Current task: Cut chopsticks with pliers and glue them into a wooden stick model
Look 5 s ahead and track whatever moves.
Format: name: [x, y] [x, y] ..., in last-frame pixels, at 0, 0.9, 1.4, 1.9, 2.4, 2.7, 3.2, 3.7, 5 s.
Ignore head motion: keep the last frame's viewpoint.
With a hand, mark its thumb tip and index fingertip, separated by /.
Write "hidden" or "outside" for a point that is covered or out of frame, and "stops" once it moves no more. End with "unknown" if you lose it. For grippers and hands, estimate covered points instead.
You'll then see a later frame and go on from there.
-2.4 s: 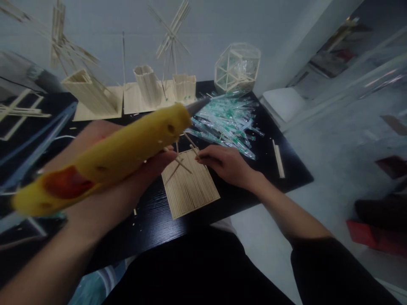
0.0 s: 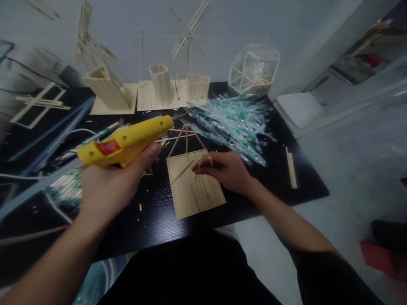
yellow hot glue gun: [127, 142] [131, 149] [152, 149] [166, 147] [167, 148] [166, 151] [168, 154] [168, 154] [82, 114]
left hand: [155, 146]/[148, 144] [155, 153]/[153, 157] [188, 164]/[176, 156] [197, 161]/[184, 156] [199, 160]/[185, 153] [195, 158]/[180, 153] [195, 160]/[179, 156] [195, 161]/[178, 155] [109, 123]/[102, 132]
right hand: [194, 172]/[197, 172] [191, 172]/[194, 172] [191, 173]/[193, 173] [190, 172]/[193, 173] [189, 172]/[197, 175] [193, 170]/[189, 176] [193, 170]/[190, 177] [192, 172]/[189, 176] [193, 167]/[195, 161]

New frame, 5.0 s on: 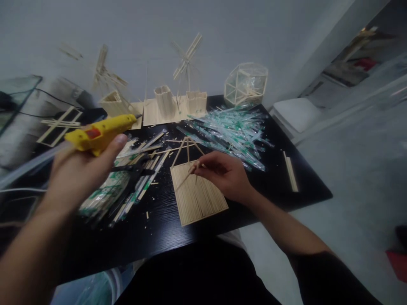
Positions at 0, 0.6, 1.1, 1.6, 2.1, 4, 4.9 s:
yellow hot glue gun: [102, 133] [131, 143] [129, 146] stops
black pliers: [132, 178] [132, 178] [132, 178] [120, 182] [116, 177] hidden [121, 184]
wooden chopstick piece: [201, 166] [235, 158] [238, 159] [226, 156] [228, 152] [212, 136] [198, 184]
left hand: [122, 139]/[115, 146] [131, 148]/[122, 142] [135, 186]/[122, 164] [130, 192]/[120, 166] [103, 193]/[98, 179] unknown
right hand: [194, 174]/[196, 168] [234, 161]/[235, 158] [239, 159]/[233, 162] [222, 158]/[226, 165] [225, 155]/[229, 161] [212, 137]/[218, 141] [208, 172]/[208, 169]

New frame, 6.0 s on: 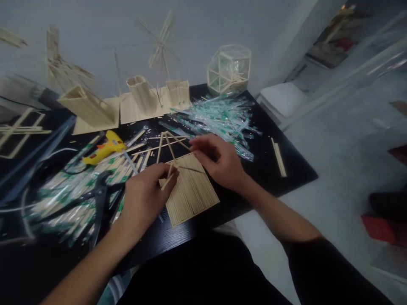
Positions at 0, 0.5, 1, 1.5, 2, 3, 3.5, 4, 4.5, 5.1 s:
wooden chopstick piece: [189, 169] [188, 169] [188, 169] [185, 168] [182, 167] [178, 173] [177, 173] [180, 177] stops
left hand: [176, 174]/[175, 176] [176, 175]/[176, 174] [179, 177]/[179, 174] [183, 179]/[179, 179] [183, 183]/[180, 182] [185, 177]/[179, 183] [185, 180]/[179, 174] [169, 181]/[172, 173] [167, 181]/[172, 177] [181, 182]/[178, 185]
right hand: [196, 154]/[191, 147] [197, 156]/[190, 151] [196, 160]/[190, 153] [193, 174]/[185, 156] [189, 170]/[181, 156] [176, 174]/[173, 166] [174, 172]/[172, 165] stops

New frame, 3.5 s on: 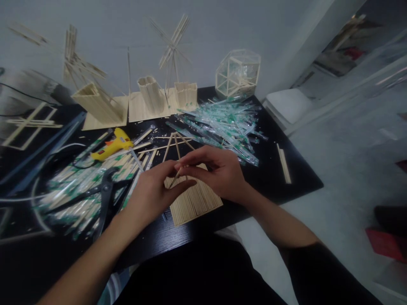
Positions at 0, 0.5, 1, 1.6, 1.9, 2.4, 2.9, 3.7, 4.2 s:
yellow hot glue gun: [113, 146] [113, 146] [113, 146] [113, 146] [113, 146] [113, 146] [113, 146] [118, 140] [120, 140]
left hand: [190, 180]/[184, 174] [175, 180]/[179, 172] [173, 180]/[178, 176] [185, 182]/[182, 184] [185, 182]/[185, 186] [186, 184]/[184, 187] [186, 185]/[185, 180] [122, 149]/[108, 140] [124, 152]/[108, 141]

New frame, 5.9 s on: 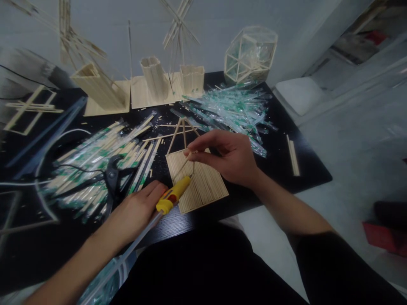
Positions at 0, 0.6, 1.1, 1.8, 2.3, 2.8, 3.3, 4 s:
yellow hot glue gun: [174, 194] [178, 192] [177, 189] [178, 187] [179, 185] [189, 194] [187, 194] [181, 190]
wooden chopstick piece: [193, 166] [195, 164] [194, 164] [195, 165] [196, 164] [203, 163] stops

